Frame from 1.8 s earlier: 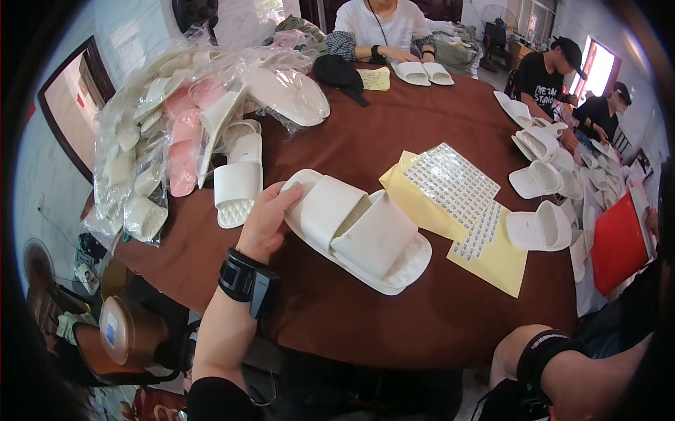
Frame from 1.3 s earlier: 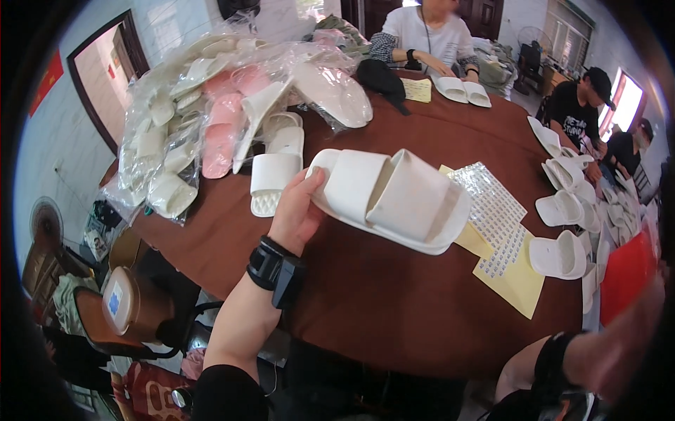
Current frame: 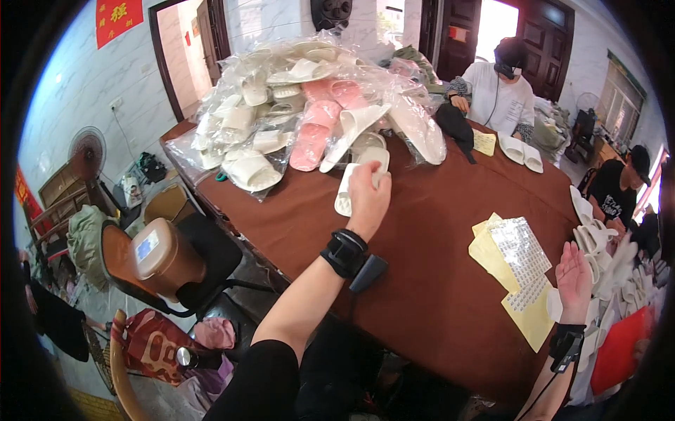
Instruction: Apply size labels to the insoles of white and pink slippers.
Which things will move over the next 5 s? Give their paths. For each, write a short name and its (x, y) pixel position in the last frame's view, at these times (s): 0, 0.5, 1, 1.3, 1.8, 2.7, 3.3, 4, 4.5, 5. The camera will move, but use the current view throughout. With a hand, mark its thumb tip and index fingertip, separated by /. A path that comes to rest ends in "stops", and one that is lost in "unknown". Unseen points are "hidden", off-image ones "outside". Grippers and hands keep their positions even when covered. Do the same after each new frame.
white slipper: (369, 149) (370, 150) (373, 146) (378, 144) (384, 141) (377, 139) (450, 175) (504, 239) (517, 248) (524, 244)
white slipper: (352, 189) (367, 187) (379, 174) (389, 173) (395, 163) (380, 159) (409, 215) (448, 289) (442, 310) (444, 311)
left hand: (383, 175)/(374, 164) (368, 175)/(360, 180) (379, 157)/(378, 158) (392, 154)/(387, 158) (392, 140)/(394, 146) (374, 140)/(377, 144) (405, 193)/(414, 195) (455, 282)/(454, 259) (432, 309)/(432, 281) (427, 334)/(441, 316)
right hand: (583, 249)/(574, 241) (528, 252)/(520, 249) (515, 265)/(507, 262) (514, 265)/(505, 262) (509, 267)/(500, 266) (495, 256)/(484, 258) (503, 244)/(496, 240) (515, 245)/(504, 230) (531, 249)/(526, 237) (536, 247)/(531, 237)

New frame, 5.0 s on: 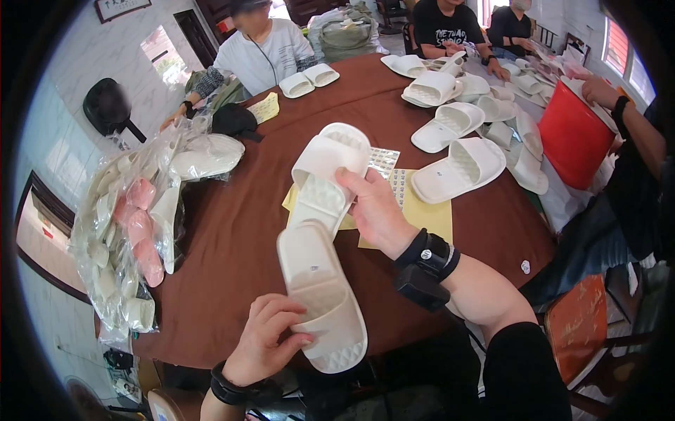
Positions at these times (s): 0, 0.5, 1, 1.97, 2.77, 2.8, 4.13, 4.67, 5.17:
white slipper: (327, 179) (322, 198) (304, 249) stops
white slipper: (321, 297) (211, 277) (261, 262) stops
size 45 sticker: hidden (319, 241) (309, 275) stops
left hand: (307, 339)/(299, 320) (182, 282)/(191, 278) (288, 303)/(274, 267) (295, 309)/(298, 280) (289, 310)/(295, 285) (289, 310)/(295, 285) (270, 290)/(275, 276) (226, 266)/(234, 261) (279, 298)/(287, 286)
right hand: (340, 170)/(337, 160) (340, 158)/(332, 154) (315, 214)/(319, 187) (395, 219)/(389, 218) (397, 226)/(391, 225) (399, 225)/(392, 224) (402, 228)/(391, 223) (405, 227)/(396, 222) (330, 271)/(318, 264)

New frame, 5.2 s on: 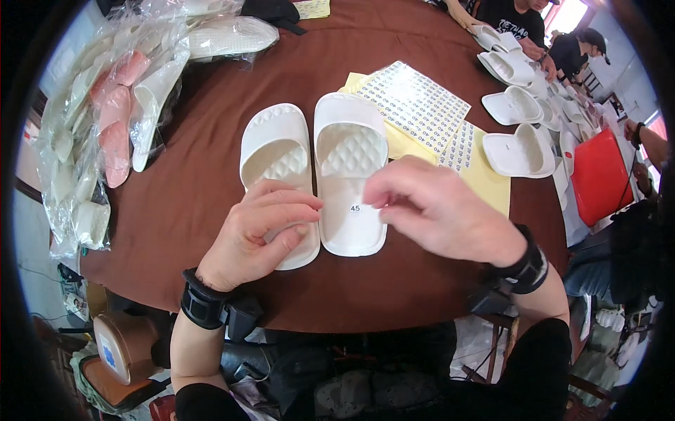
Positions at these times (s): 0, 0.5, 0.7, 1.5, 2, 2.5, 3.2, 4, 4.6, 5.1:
size 45 sticker: (354, 208) (354, 208) (354, 208) (354, 206) hidden hidden hidden (487, 201) stops
left hand: (297, 231)/(314, 217) (307, 247)/(327, 230) (303, 249)/(327, 231) (304, 247)/(323, 230) (293, 248)/(313, 232) (287, 240)/(299, 226) (287, 230)/(301, 218) (284, 240)/(304, 226) (288, 243)/(310, 227) (287, 244)/(309, 228)
right hand: (391, 212)/(380, 199) (364, 209)/(353, 201) (364, 207)/(353, 198) (369, 209)/(352, 197) (350, 211)/(345, 197) (423, 171)/(426, 157) (465, 200)/(469, 197) (490, 230)/(489, 222) (504, 207)/(493, 197) (487, 199)/(476, 191)

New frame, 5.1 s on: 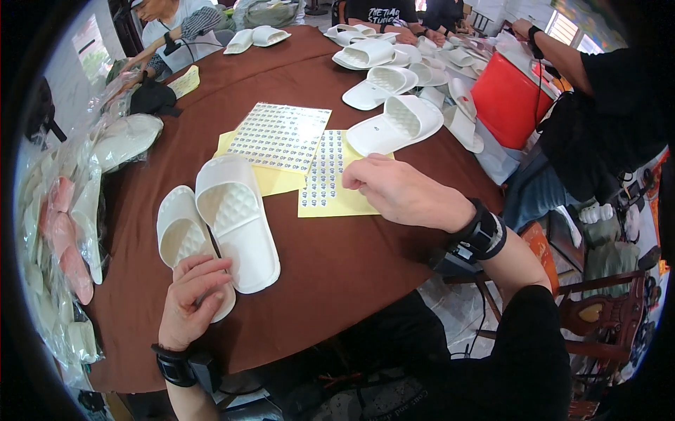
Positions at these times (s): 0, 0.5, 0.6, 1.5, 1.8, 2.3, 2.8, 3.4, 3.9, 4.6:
size 40 sticker: hidden hidden hidden hidden hidden hidden (332, 188) (278, 245) (259, 240) (255, 245)
right hand: (367, 186)/(353, 185) (337, 194)/(325, 189) (336, 196)/(325, 190) (338, 193)/(322, 185) (333, 193)/(325, 188) (332, 191)/(325, 189) (345, 192)/(328, 183) (305, 234)/(277, 222) (270, 225)/(250, 217) (264, 233)/(248, 229)

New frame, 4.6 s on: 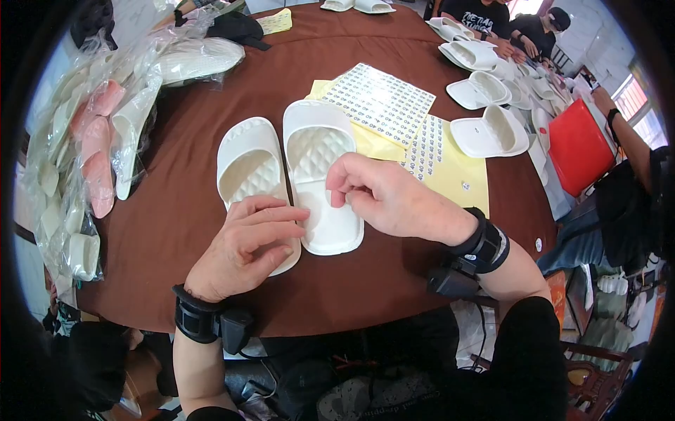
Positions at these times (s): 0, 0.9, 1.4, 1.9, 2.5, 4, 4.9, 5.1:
white slipper: (322, 177) (322, 177) (322, 177) (322, 177) (322, 177) (353, 196) (355, 180) (353, 141)
white slipper: (254, 187) (254, 187) (254, 187) (254, 187) (260, 191) (288, 226) (264, 194) (247, 141)
size 40 sticker: (337, 204) (337, 202) hidden hidden (321, 202) (381, 222) (354, 179) (348, 170)
left hand: (283, 253)/(300, 236) (282, 252)/(300, 235) (268, 254)/(284, 236) (271, 238)/(281, 225) (229, 203)/(241, 190) (255, 210)/(244, 166) (220, 177)/(216, 153) (200, 156)/(196, 148)
right hand: (352, 195)/(335, 185) (356, 179)/(347, 174) (342, 181)/(336, 174) (330, 166)/(326, 160) (338, 170)/(326, 153) (363, 149)/(360, 125) (355, 150)/(363, 108) (396, 109)/(410, 76)

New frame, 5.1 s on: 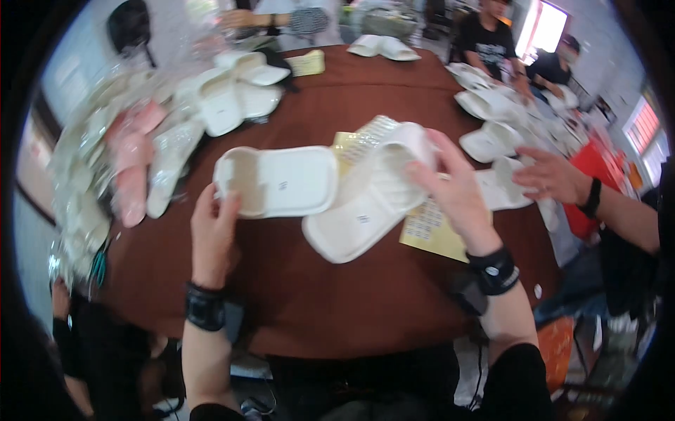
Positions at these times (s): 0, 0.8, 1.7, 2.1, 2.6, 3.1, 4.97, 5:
white slipper: (369, 195) (349, 187) (345, 197) (373, 169) (490, 126) (494, 148) (506, 151) (506, 151)
white slipper: (276, 182) (276, 205) (281, 197) (303, 166) (451, 108) (461, 129) (474, 128) (474, 128)
size 40 sticker: (364, 219) (335, 198) hidden hidden hidden hidden hidden hidden
left hand: (233, 192)/(230, 182) (282, 210)/(254, 213) (250, 209)/(252, 195) (220, 194)/(227, 190) (225, 193)/(232, 189) (237, 195)/(244, 192) (161, 195)/(156, 181) (161, 194)/(155, 180)
right hand: (408, 166)/(424, 133) (388, 169)/(405, 150) (367, 208)/(358, 192) (397, 178)/(387, 169) (503, 135)/(500, 132) (499, 137)/(502, 117) (320, 229)/(314, 208) (321, 230)/(314, 208)

